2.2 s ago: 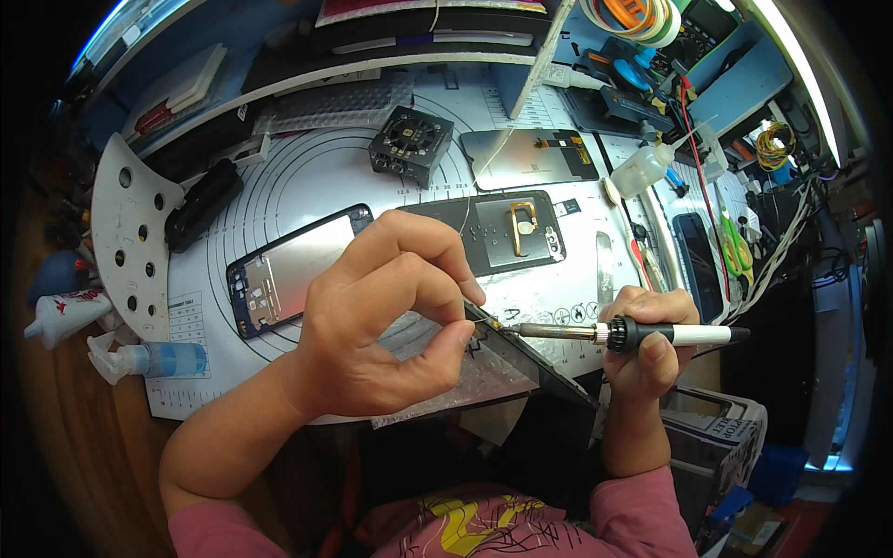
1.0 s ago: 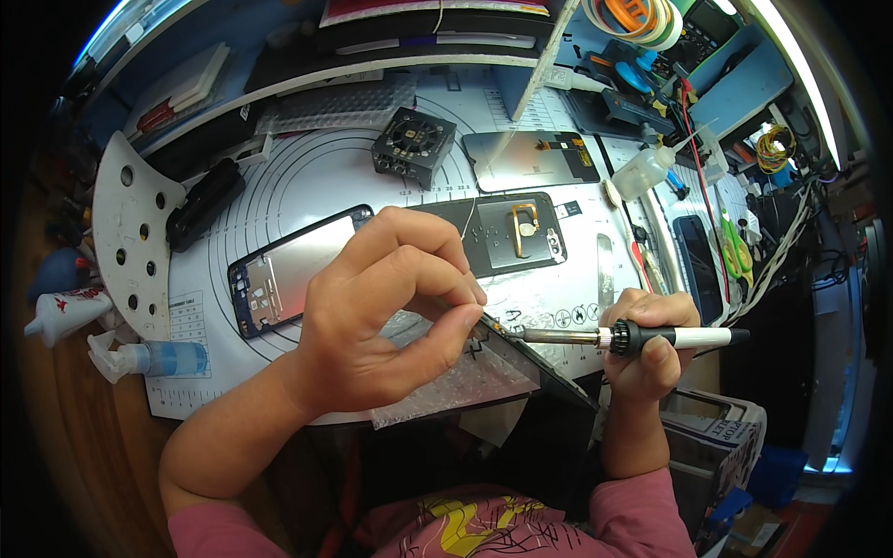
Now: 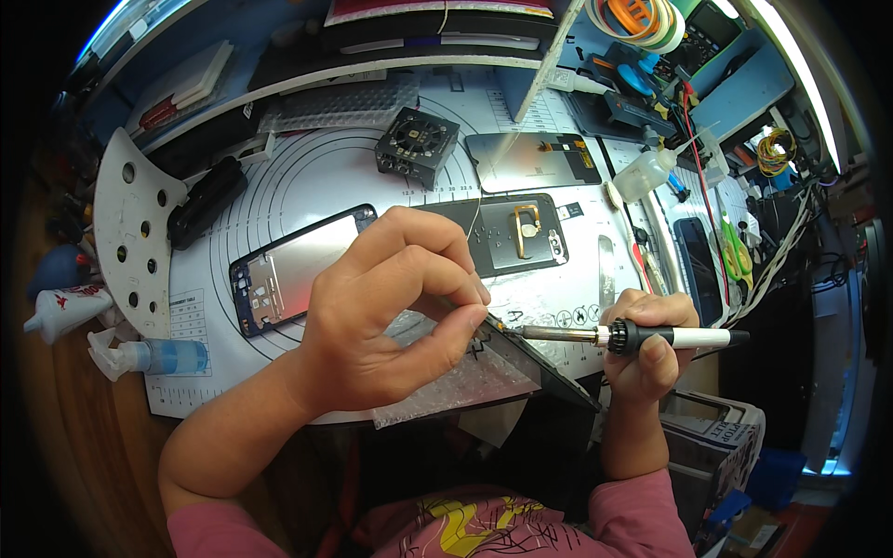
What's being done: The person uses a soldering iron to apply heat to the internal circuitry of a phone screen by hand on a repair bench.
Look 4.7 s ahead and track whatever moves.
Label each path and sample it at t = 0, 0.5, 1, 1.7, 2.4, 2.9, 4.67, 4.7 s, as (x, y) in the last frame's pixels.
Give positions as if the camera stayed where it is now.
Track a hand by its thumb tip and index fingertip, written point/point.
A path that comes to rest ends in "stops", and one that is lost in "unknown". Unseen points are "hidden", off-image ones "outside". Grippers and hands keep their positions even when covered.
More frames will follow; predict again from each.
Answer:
black and white soldering iron: (625, 336) (628, 333) (682, 321) (729, 357) (769, 326) (760, 319) (633, 201) (625, 192)
opened phone body with battery: (523, 350) (524, 351) (517, 362) (507, 367) (487, 352) (480, 350) (524, 366) (522, 367)
thin solder wire: (476, 212) (476, 213) (473, 215) (463, 204) (461, 172) (443, 162) (500, 151) (498, 151)
left hand: (460, 308)/(465, 299) (460, 309)/(463, 301) (458, 306)/(460, 294) (434, 317)/(423, 301) (415, 278)/(404, 266) (403, 273)/(411, 270) (465, 291)/(453, 267) (465, 291)/(455, 267)
right hand: (654, 347)/(636, 308) (663, 346)/(635, 304) (724, 340)/(686, 298) (739, 391)/(742, 346) (771, 318)/(770, 320) (761, 309)/(760, 313) (516, 340)/(601, 245) (505, 334)/(585, 233)

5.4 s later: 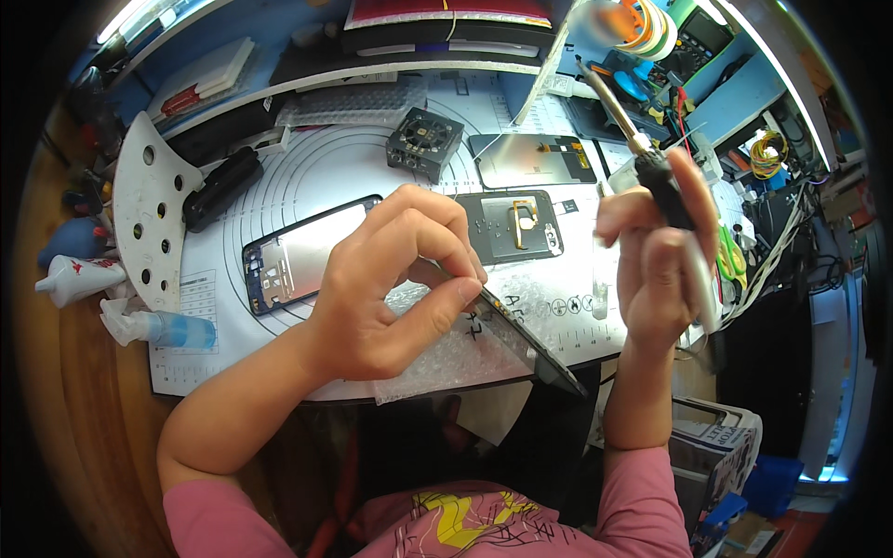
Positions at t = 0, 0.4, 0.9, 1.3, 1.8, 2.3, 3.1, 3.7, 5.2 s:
black and white soldering iron: (656, 174) (641, 268) (623, 306) (617, 313) (623, 300) (615, 303) stops
thin solder wire: (481, 156) (472, 194) (471, 195) (470, 196) (470, 197) (470, 198) (472, 198) hidden (473, 198)
left hand: (458, 283)/(458, 272) (444, 315)/(449, 310) stops
right hand: (678, 247)/(663, 141) (676, 279)/(659, 245) (647, 334)/(642, 294) (638, 343)/(637, 319) (659, 307)/(633, 271) (648, 306)/(621, 278) stops

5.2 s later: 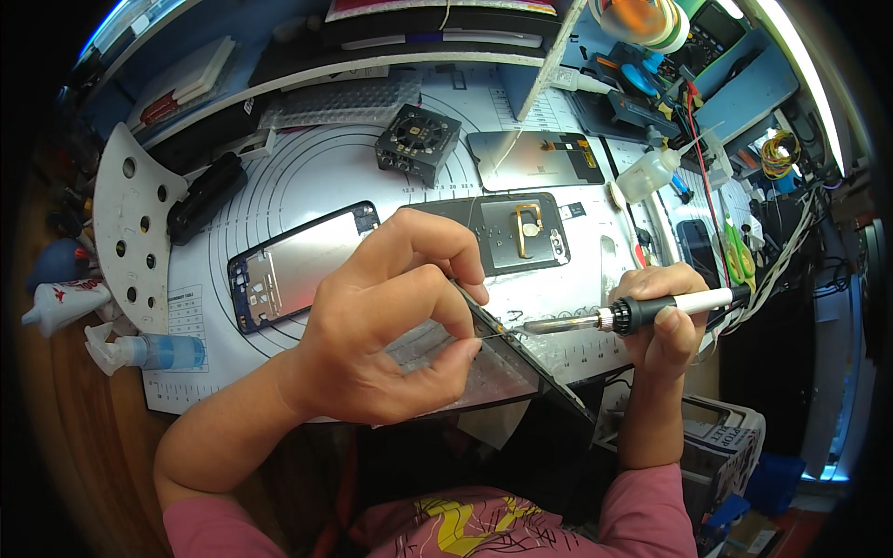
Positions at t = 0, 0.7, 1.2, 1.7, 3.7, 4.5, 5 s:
left hand: (454, 345)/(453, 340) (455, 330)/(459, 324) (459, 308)/(464, 297) stops

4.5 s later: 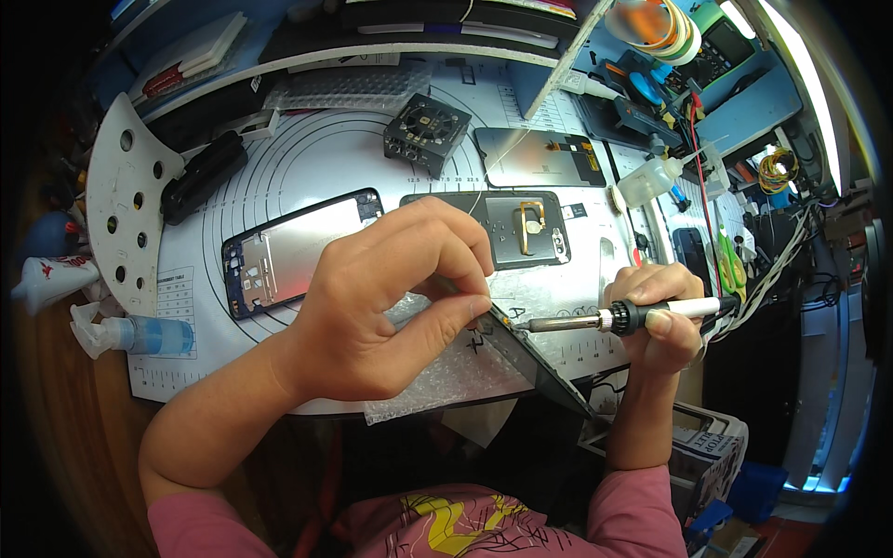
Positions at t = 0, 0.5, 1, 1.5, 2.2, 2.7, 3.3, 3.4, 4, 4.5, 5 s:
black and white soldering iron: (625, 318) (626, 319) (624, 314) (624, 313) (636, 310) (783, 366) (778, 349) (771, 333) (784, 330) (606, 227) (675, 245)
opened phone body with battery: (520, 346) (521, 346) (521, 345) (521, 345) (523, 348) (509, 355) (502, 345) (509, 343) (532, 354) (529, 346) (525, 351)
thin solder wire: (477, 199) (476, 201) (477, 201) (476, 201) (475, 197) (496, 156) (507, 137) (510, 133) (457, 193) (461, 203) (471, 207)
left hand: (463, 296)/(467, 289) (462, 297)/(467, 289) (465, 300)/(470, 292) (462, 299)/(468, 291) (459, 302)/(465, 294) (441, 293)/(437, 286) (442, 278)/(433, 265) (445, 281)/(437, 267) (471, 314)/(467, 299) (476, 328)/(476, 313) (450, 332)/(456, 326)
right hand: (655, 326)/(636, 291) (657, 327)/(640, 291) (655, 320)/(635, 289) (656, 321)/(635, 290) (670, 313)/(643, 288) (790, 391)/(790, 366) (781, 333)/(778, 331) (767, 315)/(767, 313) (790, 371)/(791, 325) (517, 355)/(578, 273) (721, 325)/(686, 214)

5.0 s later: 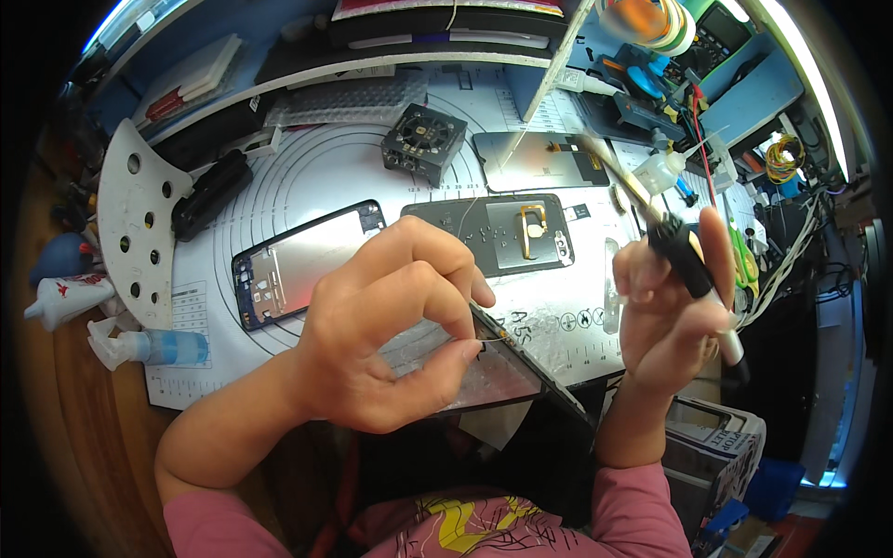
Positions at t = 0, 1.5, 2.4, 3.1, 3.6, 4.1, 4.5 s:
black and white soldering iron: (675, 244) (633, 333) stops
right hand: (724, 327)/(686, 212) (671, 342)/(653, 308) stops

